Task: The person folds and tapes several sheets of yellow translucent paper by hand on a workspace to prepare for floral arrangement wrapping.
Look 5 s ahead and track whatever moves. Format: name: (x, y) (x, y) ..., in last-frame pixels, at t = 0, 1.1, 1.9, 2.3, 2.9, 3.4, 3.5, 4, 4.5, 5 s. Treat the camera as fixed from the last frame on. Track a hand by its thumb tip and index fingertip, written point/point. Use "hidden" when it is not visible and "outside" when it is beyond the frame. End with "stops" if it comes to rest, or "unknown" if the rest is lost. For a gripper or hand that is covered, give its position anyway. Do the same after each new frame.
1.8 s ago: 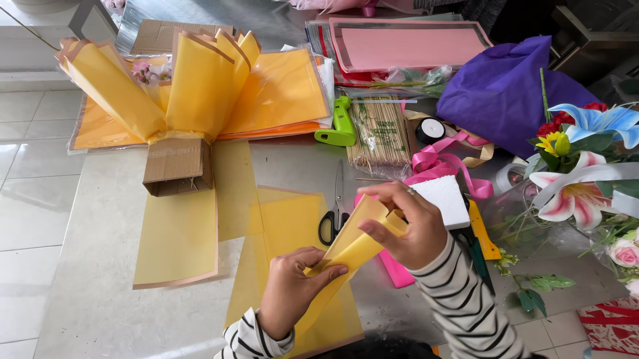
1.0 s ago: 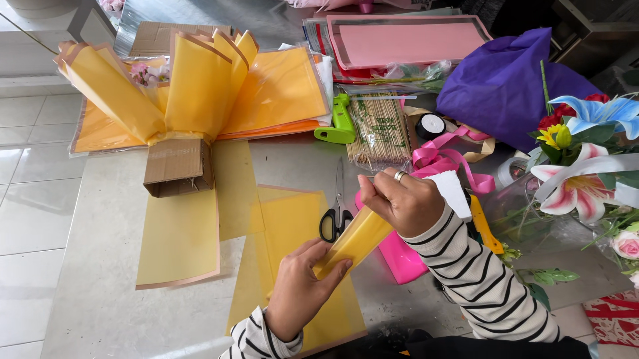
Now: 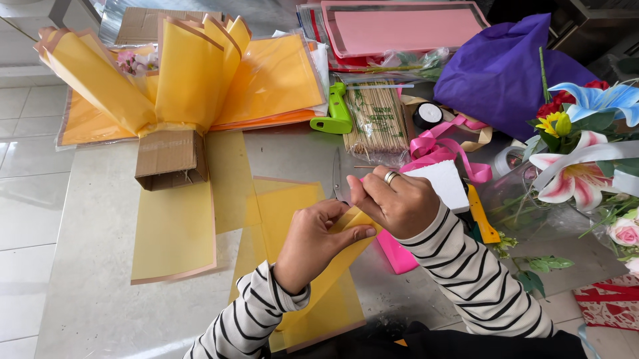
yellow translucent paper sheet: (332, 265) (361, 240) (269, 188) (238, 189) (257, 202) (251, 201) (240, 203) (213, 227) (218, 208) (224, 206)
piece of clear tape: hidden hidden hidden hidden hidden (426, 267) (422, 282) (368, 265) hidden hidden
left hand: (369, 230)/(354, 226) (384, 261)/(414, 268) (355, 261)/(344, 282) (324, 245)/(318, 261) (341, 266)/(330, 290) (346, 261)/(332, 282) (345, 259)/(341, 266) (358, 256)/(358, 258) (351, 256)/(349, 264) (348, 254)/(346, 257)
right hand: (352, 180)/(378, 202) (369, 348)/(394, 305) (442, 232)/(435, 230) (427, 247)/(429, 245) (436, 253)/(453, 236) (423, 274)/(426, 269) (418, 287)/(430, 289) (365, 267)/(393, 268) (435, 253)/(451, 235) (432, 245)/(436, 251)

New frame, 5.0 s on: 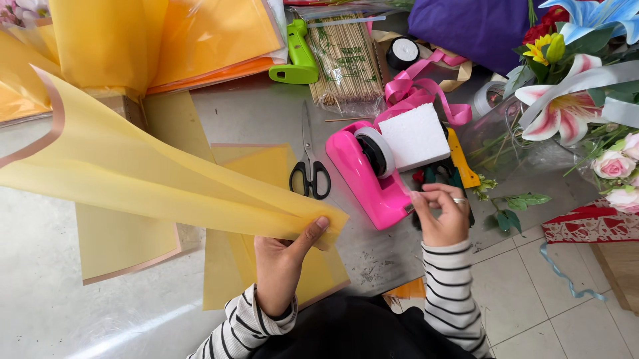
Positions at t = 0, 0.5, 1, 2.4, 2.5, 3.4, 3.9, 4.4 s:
yellow translucent paper sheet: (170, 184) (182, 179) (134, 208) (194, 259) (167, 257) outside (10, 230) (239, 98)
yellow translucent paper sheet: (252, 242) (252, 242) (252, 242) (252, 242) (252, 242) (252, 242) (252, 242) (280, 228)
piece of clear tape: (410, 204) (403, 231) (351, 244) (371, 273) (369, 276) hidden hidden hidden
left hand: (324, 220)/(322, 223) (328, 222)/(325, 224) (342, 229)/(340, 237) (354, 259)/(361, 252) (347, 259)/(289, 276) (300, 299)/(309, 292) (283, 284)/(295, 282) (279, 306)/(285, 262)
right hand: (413, 196)/(417, 201) (398, 228)/(402, 235) (356, 253)/(396, 194) (374, 265)/(389, 238) (370, 277)/(389, 270) (299, 316)/(301, 326) (280, 303)/(290, 301) (299, 177)/(292, 155)

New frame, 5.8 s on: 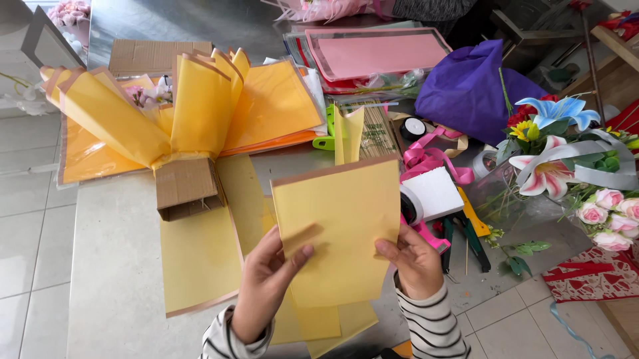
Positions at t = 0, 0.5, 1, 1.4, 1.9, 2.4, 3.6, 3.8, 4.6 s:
yellow translucent paper sheet: (337, 234) (303, 232) (342, 269) (335, 252) (337, 234) (337, 260) (364, 272) (356, 264) (356, 254)
left hand: (309, 250)/(313, 226) (271, 243)/(207, 225) (340, 269)/(327, 263) (299, 247)/(300, 248) (307, 254)/(309, 243) (310, 255)/(314, 225) (327, 262)/(324, 269) (343, 262)/(331, 261) (337, 262)/(348, 243)
right hand: (382, 246)/(383, 222) (370, 274)/(370, 243) (391, 251)/(400, 226) (379, 247)/(377, 236) (393, 240)/(393, 229) (383, 250)/(385, 226) (407, 259)/(417, 250) (386, 247)/(387, 239) (369, 257)/(368, 242)

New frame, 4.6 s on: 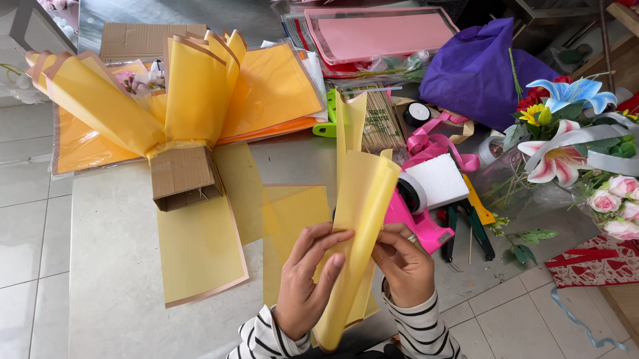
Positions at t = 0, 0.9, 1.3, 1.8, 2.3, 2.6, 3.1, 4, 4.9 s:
yellow translucent paper sheet: (357, 244) (351, 240) (352, 244) (347, 251) (346, 247) (349, 252) (354, 259) (355, 270) (383, 254)
left hand: (338, 254)/(350, 234) (349, 259)/(346, 243) (349, 260)/(325, 217) (345, 255)/(342, 244) (344, 257)/(340, 251) (351, 262)/(348, 256) (357, 266)/(348, 269) (367, 267)/(324, 277) (373, 230)/(385, 217)
right hand: (371, 248)/(370, 232) (358, 261)/(360, 242) (358, 259)/(387, 217) (351, 262)/(359, 249) (356, 259)/(353, 239) (363, 254)/(362, 239) (368, 252)/(368, 243) (351, 211)/(385, 219) (402, 233)/(412, 203)

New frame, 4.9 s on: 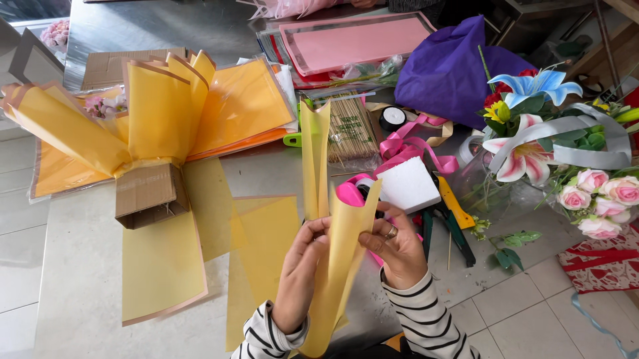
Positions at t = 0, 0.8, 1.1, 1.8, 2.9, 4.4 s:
yellow translucent paper sheet: (341, 261) (343, 242) (343, 227) (344, 238) (365, 252) (359, 257)
left hand: (324, 236)/(338, 223) (339, 230)/(341, 214) (351, 239)/(341, 213) (351, 234)/(343, 245) (381, 252)/(353, 260) (377, 232)/(345, 246)
right hand: (364, 238)/(376, 207) (361, 230)/(359, 219) (361, 236)/(353, 221) (355, 237)/(361, 224) (355, 216)/(376, 214) (357, 181)/(381, 189)

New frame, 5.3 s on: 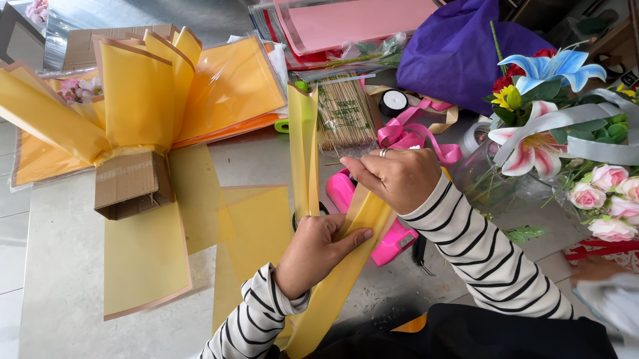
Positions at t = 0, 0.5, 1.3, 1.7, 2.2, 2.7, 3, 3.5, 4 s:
yellow translucent paper sheet: (344, 261) (338, 262) (329, 233) (256, 204) (222, 207) (225, 205) (223, 205) (208, 214) (193, 221)
piece of clear tape: hidden hidden hidden hidden (395, 226) (411, 244) (416, 252) (408, 270) (346, 264)
left hand: (370, 232)/(326, 245) (362, 231)/(340, 242) (379, 279)/(395, 278) (336, 242)/(322, 264) (304, 239)/(306, 246) (312, 243)/(309, 258) (314, 245)/(301, 267) (322, 248)/(321, 242) (331, 249)/(333, 252)
right hand: (349, 160)/(378, 179) (343, 162)/(373, 179) (338, 358)/(376, 302) (421, 219)/(417, 217) (400, 238)/(406, 235) (418, 248)/(431, 221) (421, 256)/(431, 236) (406, 273)/(424, 252) (353, 272)/(376, 235)

